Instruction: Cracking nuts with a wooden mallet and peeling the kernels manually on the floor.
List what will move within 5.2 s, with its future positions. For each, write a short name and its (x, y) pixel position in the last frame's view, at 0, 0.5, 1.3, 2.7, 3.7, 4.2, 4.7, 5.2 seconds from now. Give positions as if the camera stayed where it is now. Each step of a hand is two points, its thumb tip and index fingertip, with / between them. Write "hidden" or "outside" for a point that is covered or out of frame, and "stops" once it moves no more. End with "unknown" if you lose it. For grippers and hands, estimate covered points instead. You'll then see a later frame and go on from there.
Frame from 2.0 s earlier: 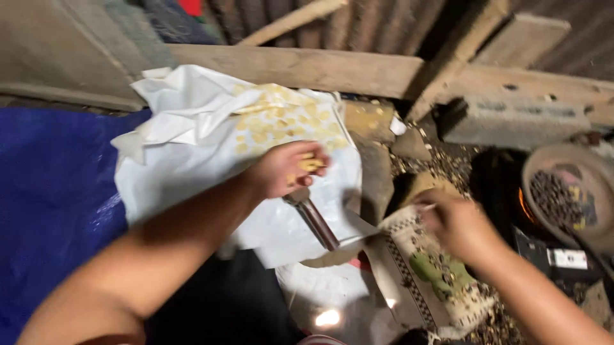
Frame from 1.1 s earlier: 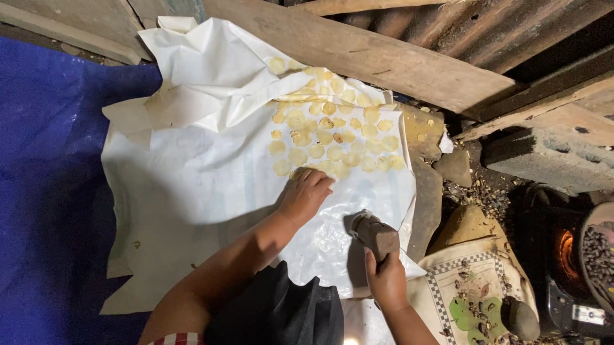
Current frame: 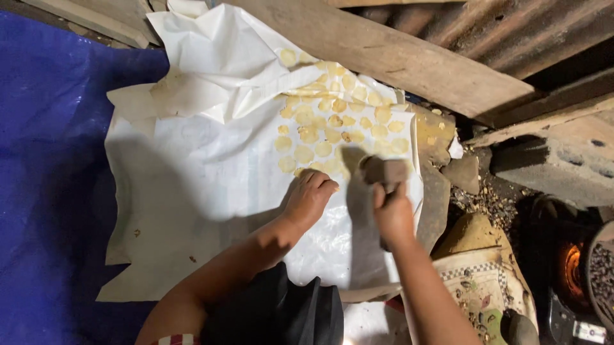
mallet with dark brown handle: (386, 182) (401, 192) (367, 181) (362, 169) (297, 192) (325, 170) (273, 190) (272, 155)
left hand: (336, 188)/(334, 186) (337, 183)/(331, 182) (309, 193)/(310, 189) (311, 193)/(301, 192) (267, 197)/(269, 186) (280, 185)/(273, 163) (253, 197)/(259, 189) (253, 176)/(253, 161)
right hand: (373, 186)/(391, 187) (381, 196)/(377, 211) (363, 190)/(378, 194) (361, 179)/(363, 187) (303, 207)/(320, 203) (323, 187)/(334, 178) (280, 203)/(299, 195) (282, 171)/(290, 183)

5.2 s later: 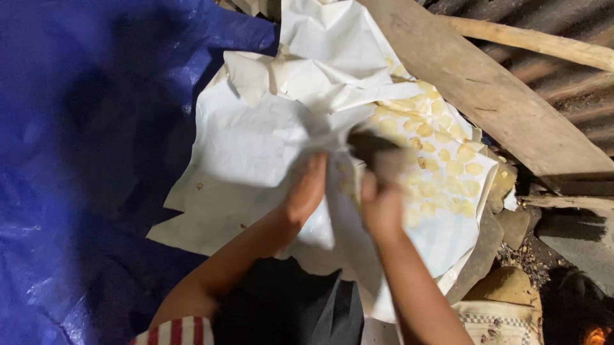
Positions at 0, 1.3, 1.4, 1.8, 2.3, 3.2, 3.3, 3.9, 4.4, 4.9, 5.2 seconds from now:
mallet with dark brown handle: (378, 161) (449, 267) stops
handful of roasted nuts: hidden hidden hidden hidden outside (479, 338) (480, 339) (485, 342) outside outside outside
left hand: (322, 170)/(327, 156) (279, 134)/(262, 135) (272, 129)/(251, 135) unknown
right hand: (368, 177)/(368, 190) (465, 319)/(469, 320) (504, 344)/outside outside outside outside outside outside outside outside outside

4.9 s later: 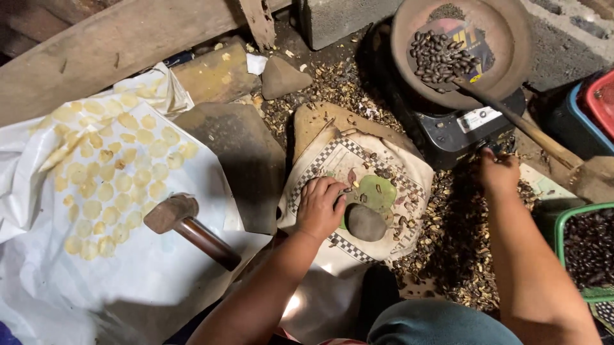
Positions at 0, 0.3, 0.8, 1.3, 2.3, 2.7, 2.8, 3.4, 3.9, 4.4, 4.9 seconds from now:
round grey stone: (366, 222) (366, 222) (375, 212) (361, 200) (374, 202) (378, 192) (359, 195) (359, 204) (366, 192) (362, 199) (363, 191)
left hand: (343, 199)/(344, 188) (344, 199)/(344, 187) (350, 201)/(348, 192) (342, 193)/(349, 184) (349, 195)/(349, 189) (341, 198)/(339, 183) (339, 197)/(338, 184) (343, 201)/(341, 195) (337, 197)/(341, 185) (342, 199)/(340, 193) (328, 196)/(330, 187)
right hand: (487, 151)/(492, 158) (495, 161)/(497, 155) (373, 219)/(374, 192) (358, 210)/(357, 187) (370, 206)/(379, 192) (379, 203)/(387, 180) (362, 209)/(366, 185) (362, 219)/(363, 198) (363, 201)/(371, 181) (362, 209)/(361, 189) (361, 200)/(369, 184)

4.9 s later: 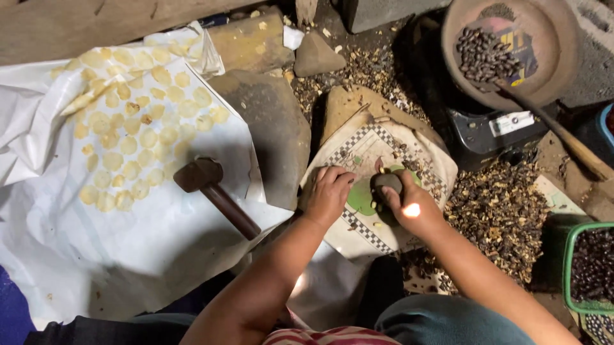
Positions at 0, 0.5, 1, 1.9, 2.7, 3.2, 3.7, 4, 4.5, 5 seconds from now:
round grey stone: (386, 186) (365, 188) (371, 189) (371, 172) (361, 173) (425, 198) (457, 244) (458, 259) stops
left hand: (351, 187)/(355, 177) (352, 192)/(353, 175) (349, 187)/(347, 181) (340, 180)/(345, 168) (346, 197)/(343, 168) (327, 210)/(336, 200) (286, 257)/(290, 245) (282, 253)/(283, 250) (289, 268)/(288, 259) (319, 273)/(316, 284)
right hand: (385, 194)/(393, 179) (368, 199)/(371, 175) (374, 199)/(380, 180) (373, 179)/(382, 165) (365, 183)/(374, 167) (422, 197)/(440, 181) (446, 243)/(453, 234) (360, 276)/(366, 261) (394, 277)/(387, 274) (392, 225)/(388, 221)

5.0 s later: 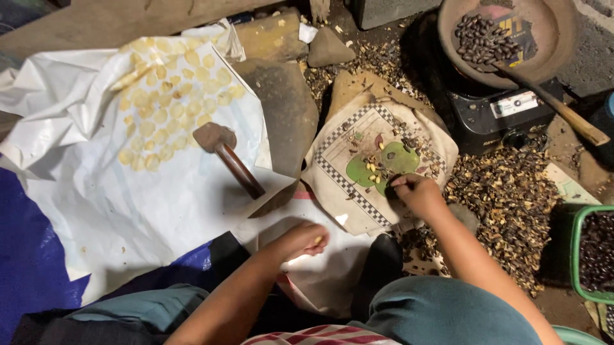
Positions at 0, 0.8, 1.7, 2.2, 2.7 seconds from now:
handful of roasted nuts: (373, 172) (371, 178) (372, 173) (369, 168) (351, 181)
left hand: (326, 232)/(323, 241) (363, 172)/(364, 168) (331, 167)/(335, 169) (362, 178)/(368, 172) (334, 168)/(341, 160)
right hand: (397, 190)/(395, 187) (383, 185)/(380, 177) (387, 169)/(383, 165) (397, 186)/(397, 184) (371, 176)/(378, 170)

